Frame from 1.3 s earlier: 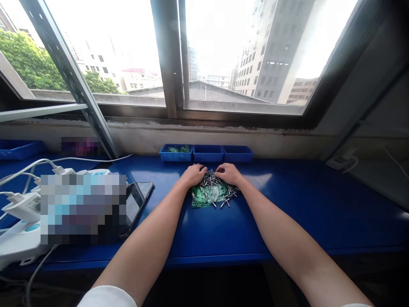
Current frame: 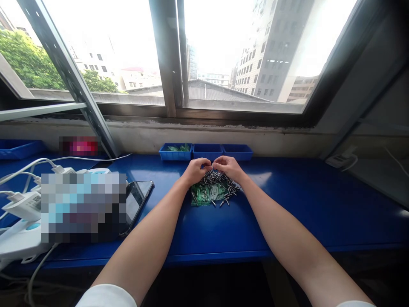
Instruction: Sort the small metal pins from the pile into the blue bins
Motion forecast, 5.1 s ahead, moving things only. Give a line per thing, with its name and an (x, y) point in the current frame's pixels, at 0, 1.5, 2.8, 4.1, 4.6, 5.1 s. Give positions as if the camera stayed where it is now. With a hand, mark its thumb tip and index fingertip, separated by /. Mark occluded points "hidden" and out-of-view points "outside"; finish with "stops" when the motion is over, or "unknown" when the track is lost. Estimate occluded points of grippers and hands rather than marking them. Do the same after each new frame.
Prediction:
left hand: (213, 166)/(212, 167) (199, 164)/(200, 161) (205, 163)/(206, 163) (204, 158)/(205, 161) (199, 161)/(200, 162) (199, 163)/(201, 162)
right hand: (213, 166)/(214, 165) (230, 161)/(229, 154) (222, 160)/(220, 159) (221, 159)/(219, 159) (231, 156)/(233, 149) (231, 156)/(234, 147)

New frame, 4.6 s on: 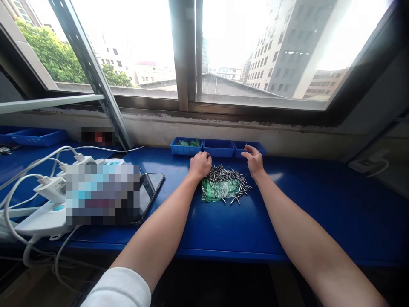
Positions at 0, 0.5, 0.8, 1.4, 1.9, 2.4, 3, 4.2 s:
small metal pin: hidden hidden hidden (229, 168) (228, 162) (223, 161) (248, 145) hidden
left hand: (210, 157)/(211, 157) (210, 158)/(211, 158) (210, 158)/(211, 158) (212, 160)/(212, 161) (224, 163)/(223, 161) (218, 161)/(220, 164) (211, 158)/(212, 154) (216, 160)/(212, 161)
right hand: (243, 153)/(245, 146) (244, 153)/(247, 144) (245, 153)/(247, 146) (230, 168)/(231, 170) (227, 157)/(227, 155) (226, 159)/(227, 162) (243, 155)/(245, 147) (240, 158)/(246, 148)

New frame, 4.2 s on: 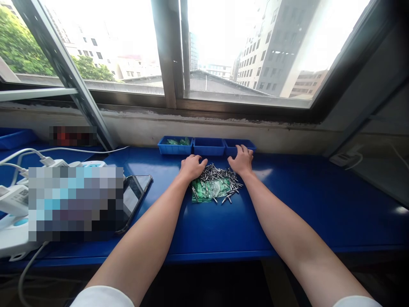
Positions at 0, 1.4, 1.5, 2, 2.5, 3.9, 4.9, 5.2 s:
small metal pin: hidden hidden hidden (221, 166) (222, 163) (228, 145) hidden hidden
left hand: (207, 159)/(202, 160) (209, 162)/(208, 164) (209, 162)/(208, 164) (209, 161)/(207, 164) (208, 161)/(206, 164) (203, 155)/(202, 151) (204, 158)/(201, 157) (201, 155)/(202, 156)
right hand: (231, 157)/(236, 146) (223, 166)/(220, 165) (223, 166)/(220, 165) (223, 165)/(224, 167) (223, 165)/(224, 168) (230, 153)/(228, 148) (232, 156)/(235, 147) (221, 165)/(222, 168)

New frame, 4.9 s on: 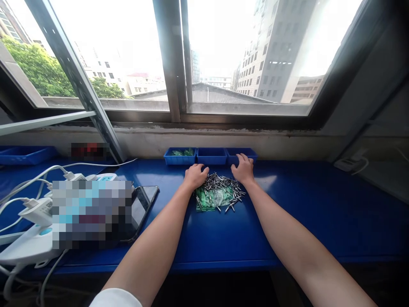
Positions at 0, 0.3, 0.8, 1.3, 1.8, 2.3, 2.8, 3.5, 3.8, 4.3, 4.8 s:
small metal pin: hidden hidden (222, 175) (216, 167) (217, 167) (236, 151) hidden hidden hidden hidden hidden
small metal pin: hidden hidden hidden hidden hidden hidden hidden (218, 168) (218, 169) (239, 150) hidden
left hand: (207, 167)/(204, 165) (204, 164)/(205, 165) (205, 165)/(206, 167) (218, 172)/(219, 171) (212, 168)/(215, 170) (204, 165)/(203, 159) (206, 166)/(199, 158) (216, 170)/(219, 169) (215, 169)/(217, 166) (203, 169)/(197, 161) (209, 172)/(207, 173)
right hand: (234, 164)/(237, 155) (224, 174)/(225, 176) (221, 175)/(225, 181) (215, 166)/(218, 167) (226, 162)/(222, 167) (236, 161)/(236, 154) (229, 169)/(229, 169) (219, 168)/(219, 169) (222, 167)/(220, 171) (236, 165)/(239, 153) (223, 171)/(223, 173)

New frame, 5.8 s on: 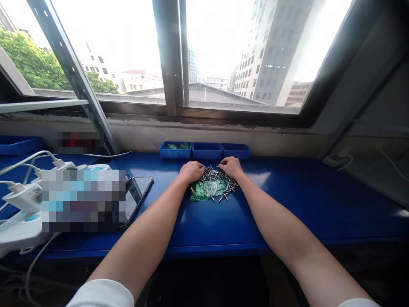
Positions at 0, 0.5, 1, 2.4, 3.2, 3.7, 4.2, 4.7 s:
small metal pin: (219, 165) (217, 162) (212, 160) hidden hidden hidden hidden hidden
small metal pin: hidden hidden hidden hidden (219, 169) (218, 168) (211, 163) (227, 149)
left hand: (206, 167)/(206, 170) (207, 163)/(205, 157) (210, 162)/(212, 161) (206, 167)/(209, 167) (205, 168)/(208, 170) (206, 166)/(208, 165) (208, 163)/(210, 164) (198, 159)/(202, 158)
right hand: (220, 165)/(220, 166) (219, 162)/(218, 165) (215, 160)/(214, 164) (217, 166)/(210, 167) (221, 170)/(219, 170) (218, 168)/(218, 171) (215, 163)/(214, 164) (229, 158)/(227, 152)

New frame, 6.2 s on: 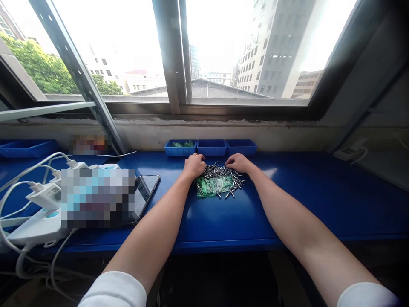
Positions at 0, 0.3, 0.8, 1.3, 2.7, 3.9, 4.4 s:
small metal pin: hidden (226, 164) (217, 158) (216, 156) hidden hidden hidden
left hand: (201, 162)/(205, 160) (202, 161)/(206, 159) (217, 163)/(219, 162) (215, 159)/(214, 150) (206, 160)/(205, 159) (208, 162)/(208, 161) (211, 161)/(211, 160)
right hand: (227, 166)/(225, 166) (227, 163)/(226, 165) (217, 159)/(218, 158) (221, 155)/(218, 156) (217, 155)/(216, 146) (220, 163)/(220, 164) (224, 159)/(223, 162)

